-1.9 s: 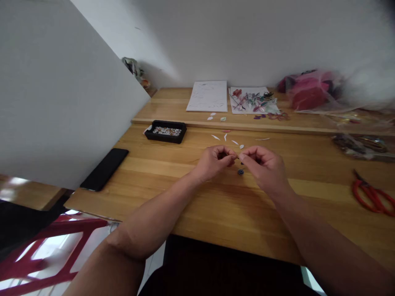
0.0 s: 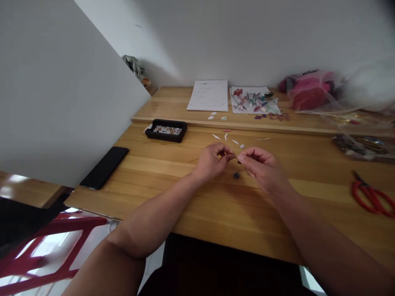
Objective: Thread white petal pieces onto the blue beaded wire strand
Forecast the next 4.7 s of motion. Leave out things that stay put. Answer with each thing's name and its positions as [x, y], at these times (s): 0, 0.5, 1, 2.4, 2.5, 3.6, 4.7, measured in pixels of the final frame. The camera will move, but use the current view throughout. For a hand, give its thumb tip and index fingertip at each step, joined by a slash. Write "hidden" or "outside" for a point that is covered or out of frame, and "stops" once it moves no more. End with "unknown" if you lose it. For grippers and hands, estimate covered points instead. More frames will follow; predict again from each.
blue wire strand: [238, 160] [240, 151] [243, 164] [247, 165] [247, 164] [237, 152] [240, 159]
left hand: [233, 155]/[232, 157] [234, 148]/[230, 151] [237, 158]/[234, 160] [240, 160]/[237, 161] [241, 160]/[237, 161] [231, 150]/[230, 151] [237, 160]/[237, 161]
right hand: [237, 156]/[240, 159] [233, 157]/[238, 161] [241, 153]/[245, 157] [243, 150]/[246, 153] [244, 149]/[247, 153] [233, 159]/[236, 162] [241, 154]/[239, 156]

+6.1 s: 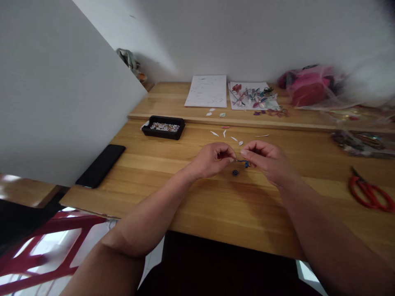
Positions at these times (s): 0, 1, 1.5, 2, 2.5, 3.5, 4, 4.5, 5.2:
blue wire strand: [246, 164] [247, 163] [247, 148] [249, 128] [237, 115] [232, 100] [248, 115] [233, 99] [241, 101]
left hand: [234, 159]/[235, 160] [235, 159]/[235, 161] [237, 149]/[233, 151] [234, 132]/[234, 134] [225, 114]/[230, 119] [218, 101]/[220, 104] [235, 110]/[236, 113] [218, 103]/[221, 103] [227, 101]/[227, 102]
right hand: [239, 151]/[243, 155] [241, 150]/[242, 153] [237, 151]/[242, 155] [237, 144]/[242, 149] [242, 121]/[239, 126] [233, 111]/[232, 115] [239, 100]/[241, 105] [222, 117]/[224, 124] [232, 104]/[236, 111]

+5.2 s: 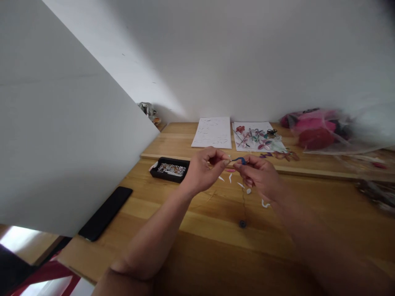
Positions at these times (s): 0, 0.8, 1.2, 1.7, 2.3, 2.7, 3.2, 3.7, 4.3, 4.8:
blue wire strand: [241, 160] [244, 168] [233, 163] [243, 170] [235, 165] [243, 164] [232, 166] [244, 168] [241, 162] [233, 160]
left hand: [227, 160]/[227, 161] [231, 166]/[229, 167] [221, 160]/[224, 163] [230, 166]/[230, 168] [227, 164]/[230, 169] [229, 163]/[229, 164] [223, 163]/[227, 166] [233, 168]/[230, 169] [231, 163]/[228, 165] [221, 161]/[223, 161]
right hand: [233, 163]/[238, 166] [235, 164]/[238, 166] [226, 174]/[230, 180] [236, 162]/[240, 164] [235, 166]/[237, 170] [233, 162]/[236, 164] [231, 168]/[233, 172] [236, 160]/[239, 162] [235, 161]/[236, 162] [228, 171]/[230, 175]

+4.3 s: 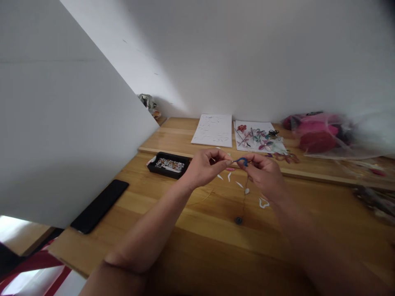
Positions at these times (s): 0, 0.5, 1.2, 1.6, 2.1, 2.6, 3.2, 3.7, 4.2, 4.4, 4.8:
blue wire strand: [243, 161] [234, 158] [244, 165] [235, 157] [247, 177] [238, 155] [243, 159] stops
left hand: [233, 162]/[230, 164] [222, 159]/[224, 160] [233, 164]/[230, 165] [222, 158]/[223, 159] [235, 171]/[234, 174] [227, 157]/[225, 160] [235, 162]/[231, 165] [234, 161]/[230, 164] [233, 164]/[231, 166] [234, 165]/[232, 168] [235, 166]/[232, 169]
right hand: [236, 160]/[237, 161] [230, 169]/[231, 174] [233, 164]/[236, 167] [227, 170]/[230, 175] [237, 161]/[240, 164] [230, 164]/[235, 168] [231, 162]/[236, 167] [227, 167]/[232, 170] [234, 161]/[236, 164] stops

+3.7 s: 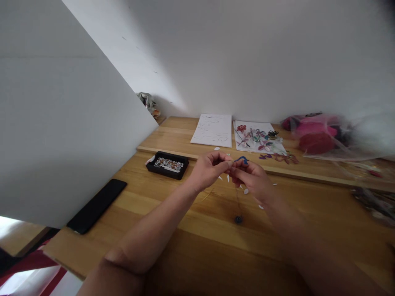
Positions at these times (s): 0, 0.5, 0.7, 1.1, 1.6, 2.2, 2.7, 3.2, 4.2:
blue wire strand: [243, 160] [242, 161] [241, 161] [241, 162] [241, 162] [236, 152] [238, 151] [241, 158] [256, 209]
left hand: [234, 162]/[230, 164] [233, 164]/[231, 166] [234, 166]/[232, 168] [235, 166]/[232, 169] [235, 167]/[231, 168] [231, 159]/[228, 160] [233, 159]/[229, 161] [237, 165]/[233, 167] [253, 217]/[246, 216]
right hand: [227, 168]/[231, 170] [234, 162]/[236, 165] [234, 162]/[236, 164] [234, 164]/[236, 165] [233, 164]/[235, 164] [227, 166]/[232, 171] [225, 169]/[229, 173] [243, 164]/[248, 153] [255, 212]/[257, 213]

